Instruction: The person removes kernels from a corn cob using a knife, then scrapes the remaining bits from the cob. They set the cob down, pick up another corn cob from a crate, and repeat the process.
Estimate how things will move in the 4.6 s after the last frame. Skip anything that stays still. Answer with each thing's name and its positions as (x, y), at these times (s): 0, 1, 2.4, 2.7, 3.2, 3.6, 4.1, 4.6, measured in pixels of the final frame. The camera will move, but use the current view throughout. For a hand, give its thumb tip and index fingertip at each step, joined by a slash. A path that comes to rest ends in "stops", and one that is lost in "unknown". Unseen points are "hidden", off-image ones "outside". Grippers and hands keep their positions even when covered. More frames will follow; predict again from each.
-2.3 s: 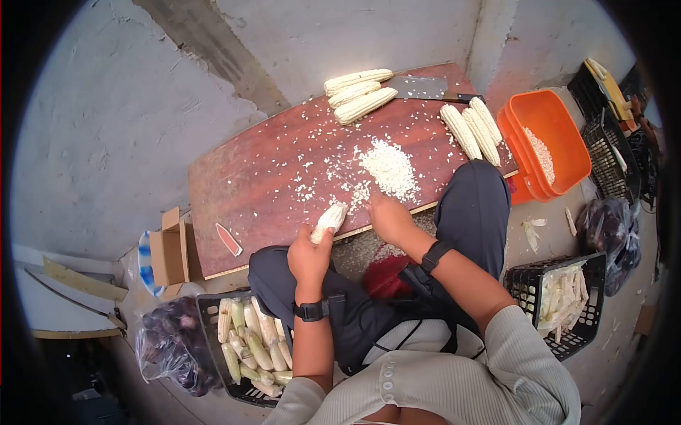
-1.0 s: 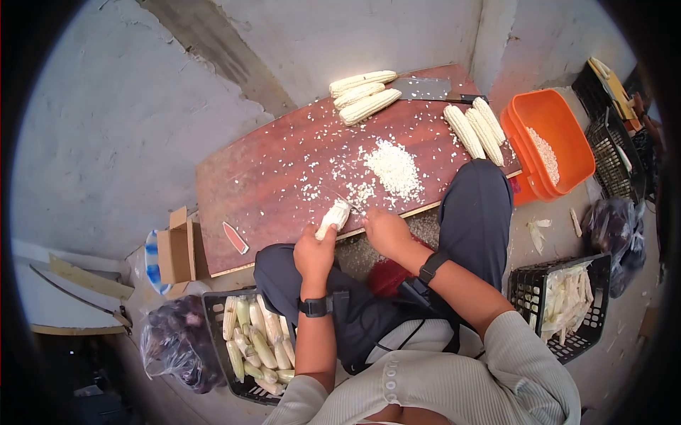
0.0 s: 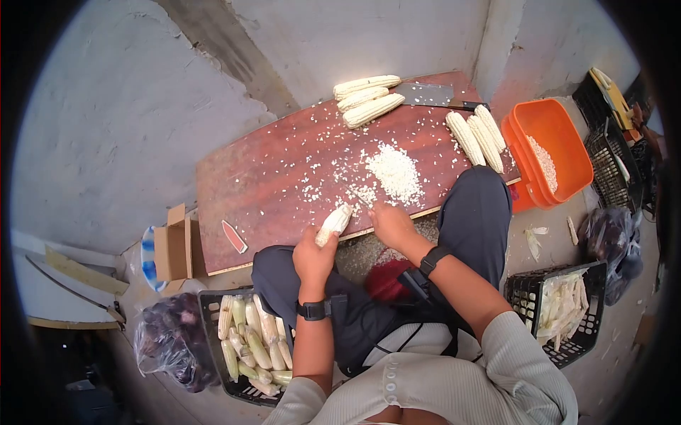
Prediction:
small pointed knife: (362, 202) (341, 197) (347, 216) (344, 218) (338, 208) (352, 193) (356, 221) (340, 203)
right hand: (370, 214)/(376, 214) (353, 214)/(360, 218) (366, 233)/(376, 230) (366, 235)/(377, 234) (359, 223)/(369, 221) (361, 212)/(368, 222) (366, 235)/(377, 231) (355, 220)/(366, 219)

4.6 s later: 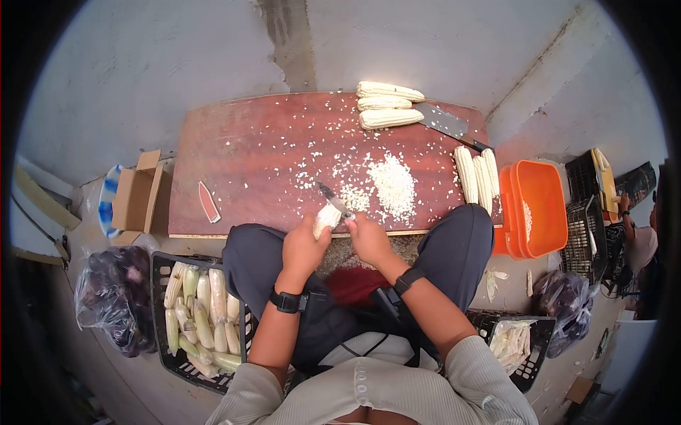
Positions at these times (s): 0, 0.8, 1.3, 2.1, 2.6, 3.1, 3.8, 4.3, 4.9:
small pointed knife: (335, 201) (345, 218) (334, 200) (336, 218) (350, 202) (345, 220) (343, 199) (342, 219) (357, 197)
right hand: (346, 222)/(356, 223) (357, 237)/(366, 238) (343, 218)/(349, 225) (351, 237)/(359, 236) (349, 223)/(349, 236) (364, 240)/(368, 239) (351, 220)/(355, 226) (354, 234)/(364, 236) (353, 217)/(354, 228)

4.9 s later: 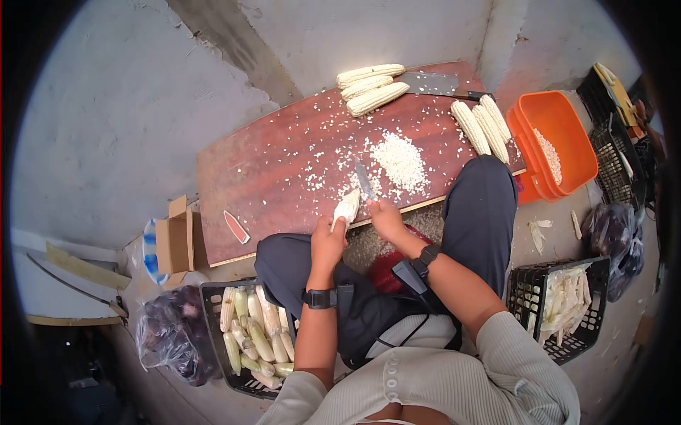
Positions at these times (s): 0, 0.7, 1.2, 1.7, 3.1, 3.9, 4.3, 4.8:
white corn cob: (346, 209) (345, 209) (342, 209) (344, 206) (342, 206) (328, 215) (329, 214) (343, 213)
small pointed knife: (365, 183) (354, 204) (342, 203) (345, 197) (346, 189) (339, 214) (335, 213) (351, 205)
left hand: (341, 219)/(337, 225) (344, 220)/(335, 223) (343, 219)/(335, 222) (345, 215)/(336, 221) (341, 214)/(338, 217) (334, 217)/(319, 218) (333, 213)/(321, 216) (346, 213)/(337, 215)
right hand: (367, 202)/(372, 213) (372, 219)/(387, 217) (362, 215)/(374, 214) (359, 214)/(371, 217) (359, 206)/(366, 201) (358, 232)/(365, 230) (356, 237)/(366, 232) (368, 224)/(374, 224)

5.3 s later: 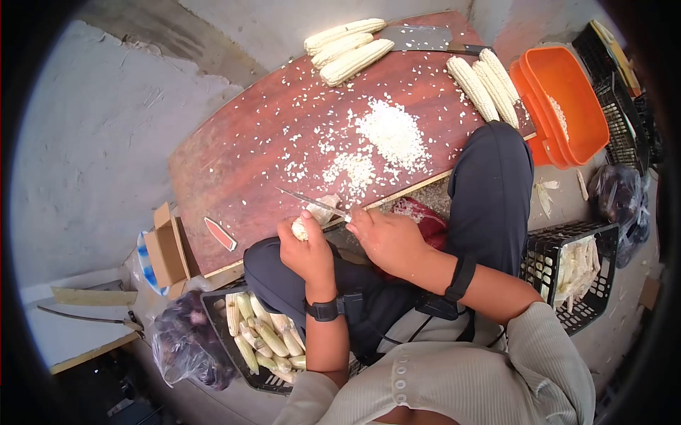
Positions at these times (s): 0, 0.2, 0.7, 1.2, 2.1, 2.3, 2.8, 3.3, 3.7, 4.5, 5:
small pointed knife: (319, 205) (325, 214) (334, 185) (316, 216) (328, 216) (320, 207) (332, 200) (318, 198) (338, 182) (320, 208) (330, 218)
right hand: (351, 232)/(358, 220) (355, 236)/(364, 234) (354, 204)/(364, 203) (349, 238)/(359, 236) (359, 236)/(365, 233) (351, 227)/(355, 222) (355, 218)/(364, 215) (356, 214)/(355, 209) (362, 207)/(370, 204) (353, 219)/(357, 216) (356, 240)/(370, 235)

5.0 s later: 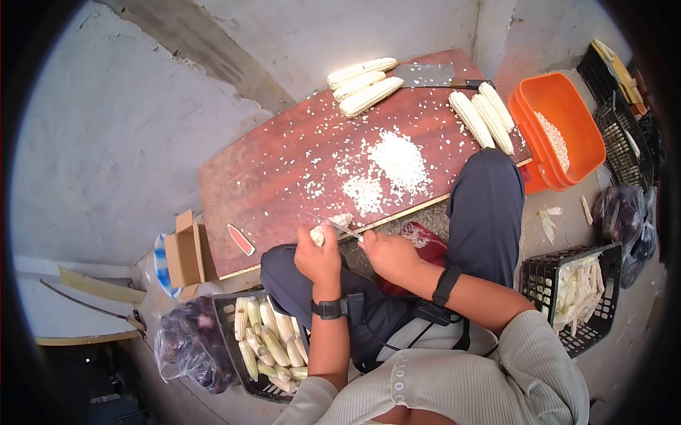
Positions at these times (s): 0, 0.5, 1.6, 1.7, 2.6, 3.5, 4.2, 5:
small pointed knife: (340, 227) (348, 206) (338, 207) (338, 207) (333, 204) (342, 214) (348, 199) (335, 196)
right hand: (361, 247)/(374, 244) (370, 221)/(373, 220) (353, 223)/(361, 227) (354, 222)/(360, 226) (348, 220)/(359, 223) (356, 229)/(368, 227) (359, 219)/(367, 225) (349, 215)/(358, 224)

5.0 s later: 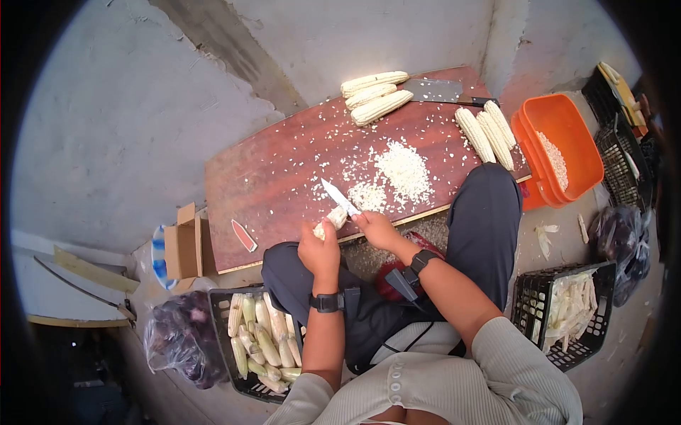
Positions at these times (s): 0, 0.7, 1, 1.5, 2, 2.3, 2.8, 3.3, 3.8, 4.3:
white corn cob: (331, 221) (334, 223) (333, 219) (334, 224) (332, 217) (332, 224) (335, 222) (335, 219) (332, 223) (305, 210)
small pointed knife: (340, 199) (343, 223) (332, 210) (349, 207) (338, 210) (342, 205) (349, 223) (346, 196) (358, 205) (364, 214)
left hand: (325, 219)/(317, 225) (325, 222)/(316, 229) (328, 220)/(318, 227) (325, 221)/(316, 228) (324, 219)/(315, 226) (327, 222)/(318, 229) (321, 218)/(314, 227) (330, 219)/(321, 226) (317, 219)/(314, 229) (286, 224)/(290, 227)
right hand: (353, 218)/(361, 228) (359, 237)/(371, 234) (349, 224)/(360, 225) (366, 225)/(376, 230) (354, 225)/(366, 226) (352, 223)/(357, 240) (363, 235)/(376, 235) (354, 217)/(361, 229) (372, 222)/(382, 227) (384, 225)/(394, 222)

